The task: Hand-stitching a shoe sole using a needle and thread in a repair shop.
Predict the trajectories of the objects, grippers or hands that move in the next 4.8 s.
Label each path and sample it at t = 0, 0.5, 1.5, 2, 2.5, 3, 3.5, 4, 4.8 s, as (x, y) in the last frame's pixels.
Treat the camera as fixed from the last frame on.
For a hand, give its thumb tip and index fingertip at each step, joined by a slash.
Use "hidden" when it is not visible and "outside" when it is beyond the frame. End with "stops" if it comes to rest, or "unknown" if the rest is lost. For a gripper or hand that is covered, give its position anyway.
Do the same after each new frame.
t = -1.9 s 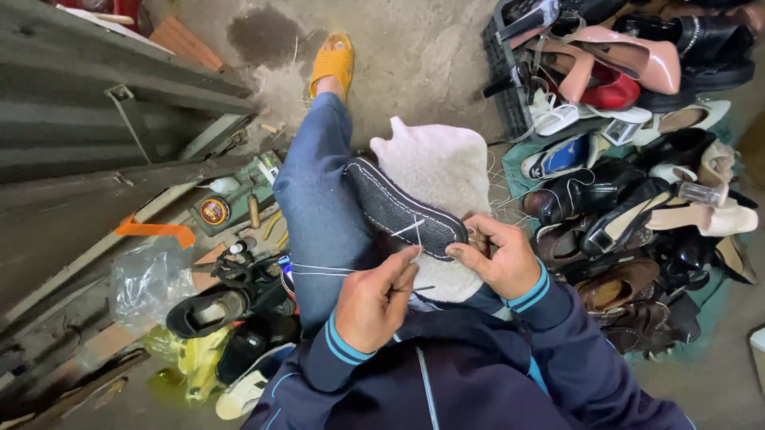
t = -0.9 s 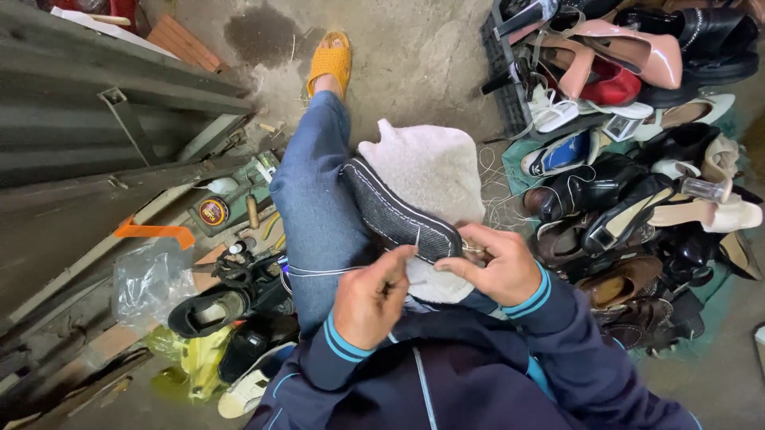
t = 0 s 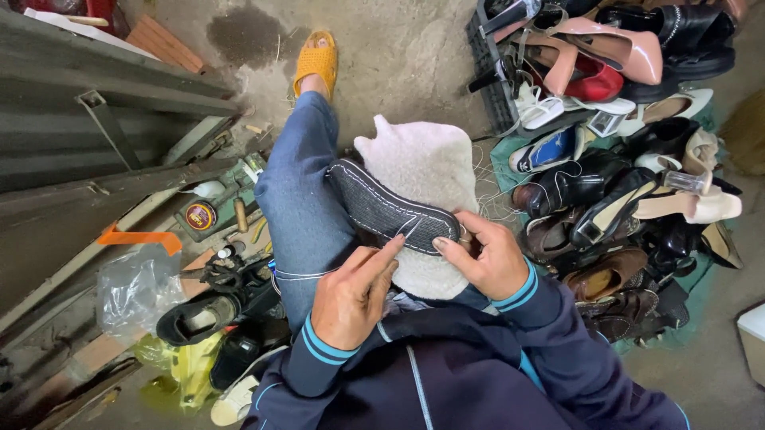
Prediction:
black shoe sole with white stitching: (391, 211) (384, 215) (369, 226) (368, 225) (366, 227) (367, 230) (363, 231) (372, 219) (387, 213)
stitching awl: (397, 242) (379, 250) (352, 254) (352, 252) (345, 270) (317, 297) (342, 317) (356, 261) (172, 322)
white thread: (305, 275) (305, 275) (391, 235) (384, 238) (383, 252) (356, 266) (355, 272) (375, 245) (312, 252)
left hand: (391, 266)/(400, 237) (354, 277)/(380, 244) (343, 266)/(351, 253) (340, 267)/(350, 250) (368, 284)/(326, 284) (337, 295)/(313, 313) (367, 301)/(354, 316) (369, 243)/(362, 241) (184, 312)/(164, 300)
right hand: (438, 241)/(459, 247) (411, 262)/(424, 244) (401, 235)/(400, 213) (398, 240)/(388, 228) (395, 260)/(383, 227) (430, 262)/(409, 268) (376, 300)/(380, 242) (403, 269)/(409, 240) (429, 246)/(427, 220)

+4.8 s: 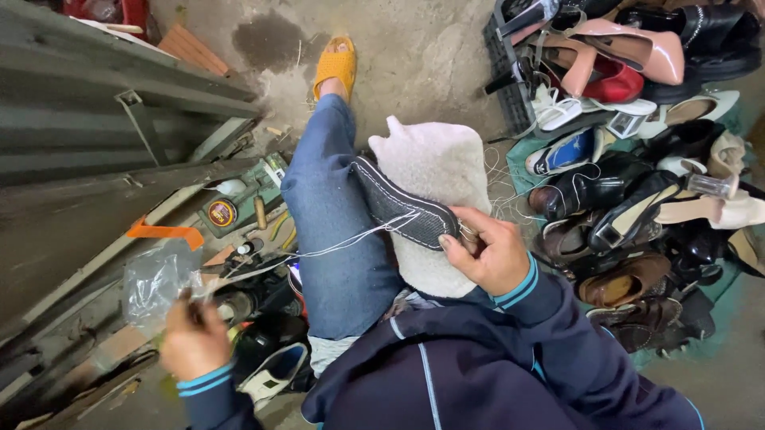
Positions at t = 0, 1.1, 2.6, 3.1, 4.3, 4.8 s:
black shoe sole with white stitching: (404, 208) (399, 211) (403, 203) (404, 204) (383, 222) (406, 266)
stitching awl: (195, 311) (402, 288) (409, 238) (410, 234) (379, 255) (395, 294)
white thread: (329, 248) (465, 214) (318, 267) (318, 267) (453, 229) (442, 313)
left hand: (206, 302)/(188, 289) (412, 274)/(420, 248) (396, 271)/(401, 238) (399, 261)/(410, 235) (353, 272)/(377, 256) (392, 304)/(394, 287)
right hand: (444, 240)/(443, 215) (562, 197)/(545, 217) (446, 236)/(474, 241) (447, 234)/(456, 232) (500, 200)/(523, 176) (475, 324)/(458, 323)

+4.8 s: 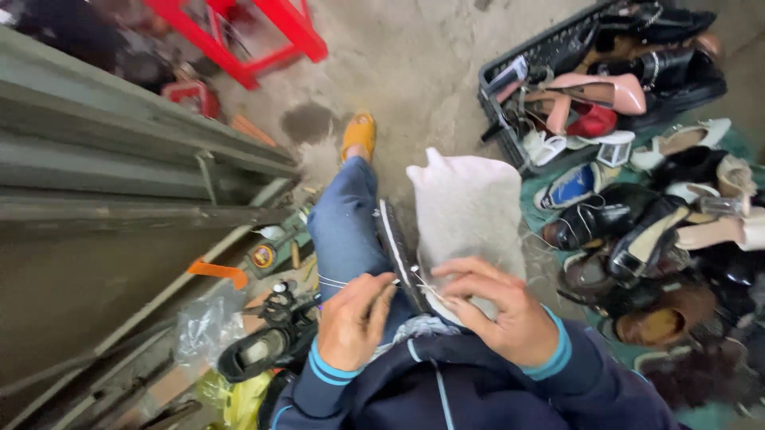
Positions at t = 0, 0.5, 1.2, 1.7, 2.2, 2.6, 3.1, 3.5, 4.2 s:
black shoe sole with white stitching: (399, 256) (439, 295) (438, 300) (418, 295) (401, 255) (395, 245) (398, 246) (397, 245) (411, 231)
stitching awl: (393, 283) (431, 330) (424, 332) (399, 320) (389, 279) (376, 262) (340, 282) (366, 275) (376, 265)
white thread: (424, 284) (455, 321) (450, 329) (428, 328) (419, 280) (404, 249) (372, 265) (407, 268) (398, 249)
left hand: (390, 291)/(393, 279) (431, 336)/(436, 329) (425, 336)/(429, 323) (396, 326)/(403, 314) (389, 283)/(397, 274) (391, 261)/(387, 259) (369, 277)/(353, 259) (381, 266)/(387, 275) (383, 256)/(370, 282)
right hand: (458, 300)/(444, 301) (467, 323)/(455, 304) (458, 329)/(451, 308) (442, 328)/(430, 297) (424, 280)/(410, 257) (422, 252)/(408, 226) (432, 265)/(417, 257) (412, 283)/(415, 263) (426, 262)/(440, 254)

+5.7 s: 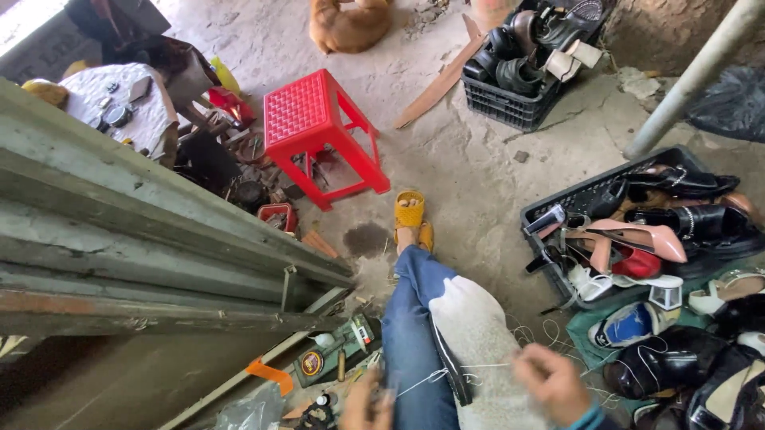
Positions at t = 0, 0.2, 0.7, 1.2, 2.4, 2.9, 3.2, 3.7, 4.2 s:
black shoe sole with white stitching: (449, 362) (448, 363) (446, 363) (446, 362) (467, 358) stops
stitching awl: (373, 400) (429, 392) (408, 401) (423, 401) (456, 372) (477, 365) stops
white thread: (460, 369) (527, 350) (455, 371) (464, 379) (418, 368) stops
left hand: (383, 397)/(373, 367) (438, 394)/(434, 371) (422, 392)/(431, 388) (430, 399)/(442, 390) (444, 397)/(453, 371) (466, 385)/(478, 368) (463, 387)/(475, 370) stops
right hand: (510, 368)/(520, 381) (551, 356)/(562, 361) (481, 371)/(483, 383) (455, 393)/(463, 357) (500, 370)/(512, 382) (506, 365)/(508, 384) stops

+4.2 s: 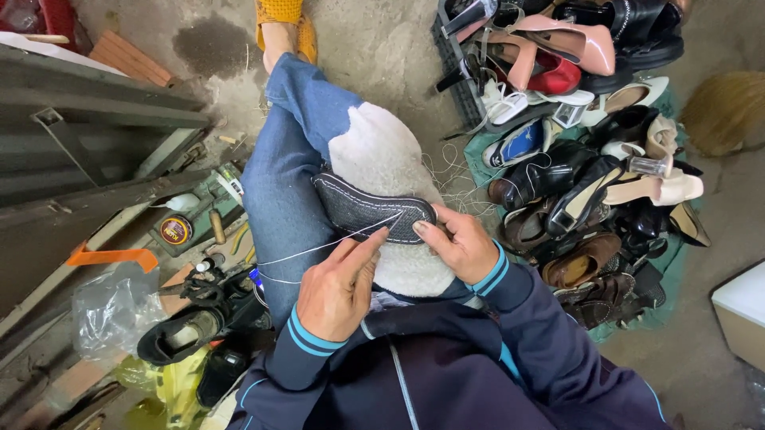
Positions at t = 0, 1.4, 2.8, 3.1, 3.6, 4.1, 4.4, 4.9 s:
black shoe sole with white stitching: (373, 211) (370, 211) (345, 216) stops
stitching awl: (387, 231) (384, 229) (339, 245) (333, 247) (338, 248) (327, 256) (265, 292) (295, 291)
white thread: (313, 250) (313, 250) (313, 250) (364, 241) (376, 245) (366, 244) (313, 259) (340, 252)
left hand: (371, 256)/(387, 235) (367, 257)/(384, 235) (325, 257)/(344, 240) (321, 260)/(337, 245) (333, 254)/(339, 248) (344, 260)/(328, 259) (294, 291)/(260, 308) (322, 275)/(316, 281)
right hand: (417, 223)/(418, 235) (412, 228)/(422, 241) (369, 253)/(374, 231) (437, 194)/(438, 187) (400, 246)/(387, 252) (383, 250)/(361, 227) (381, 239)/(367, 231) (421, 275)/(406, 267)

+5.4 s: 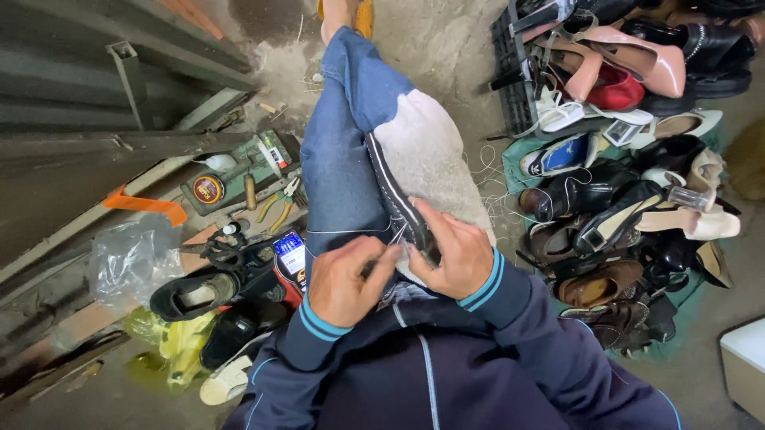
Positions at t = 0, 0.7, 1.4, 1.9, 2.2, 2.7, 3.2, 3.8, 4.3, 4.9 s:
black shoe sole with white stitching: (400, 201) (417, 193) (419, 194) (411, 198) (413, 199) (412, 195) (426, 244) (483, 307) (465, 262) (396, 214)
stitching awl: (372, 265) (334, 293) (373, 255) (427, 273) (436, 272) (437, 228) (495, 315) (525, 386) (468, 291) (382, 204)
white thread: (392, 235) (399, 244) (399, 224) (494, 209) (344, 243) (371, 249) (371, 249) (371, 249) (411, 219) (454, 188)
left hand: (396, 251)/(388, 265) (365, 296)/(353, 297) (383, 236)/(372, 211) (425, 253)/(432, 232) (431, 250)/(439, 229) (430, 242)/(439, 219) (456, 342)/(483, 325) (471, 409)/(513, 395) (433, 309)/(464, 296) (362, 221)/(385, 204)
right hand: (408, 246)/(411, 197) (456, 234)/(460, 185) (451, 241)/(458, 192) (571, 191)/(566, 218) (466, 240)/(462, 203) (451, 230)/(477, 242) (518, 293)/(540, 319) (542, 376)/(560, 387) (482, 299)/(506, 315) (530, 182)/(522, 188)

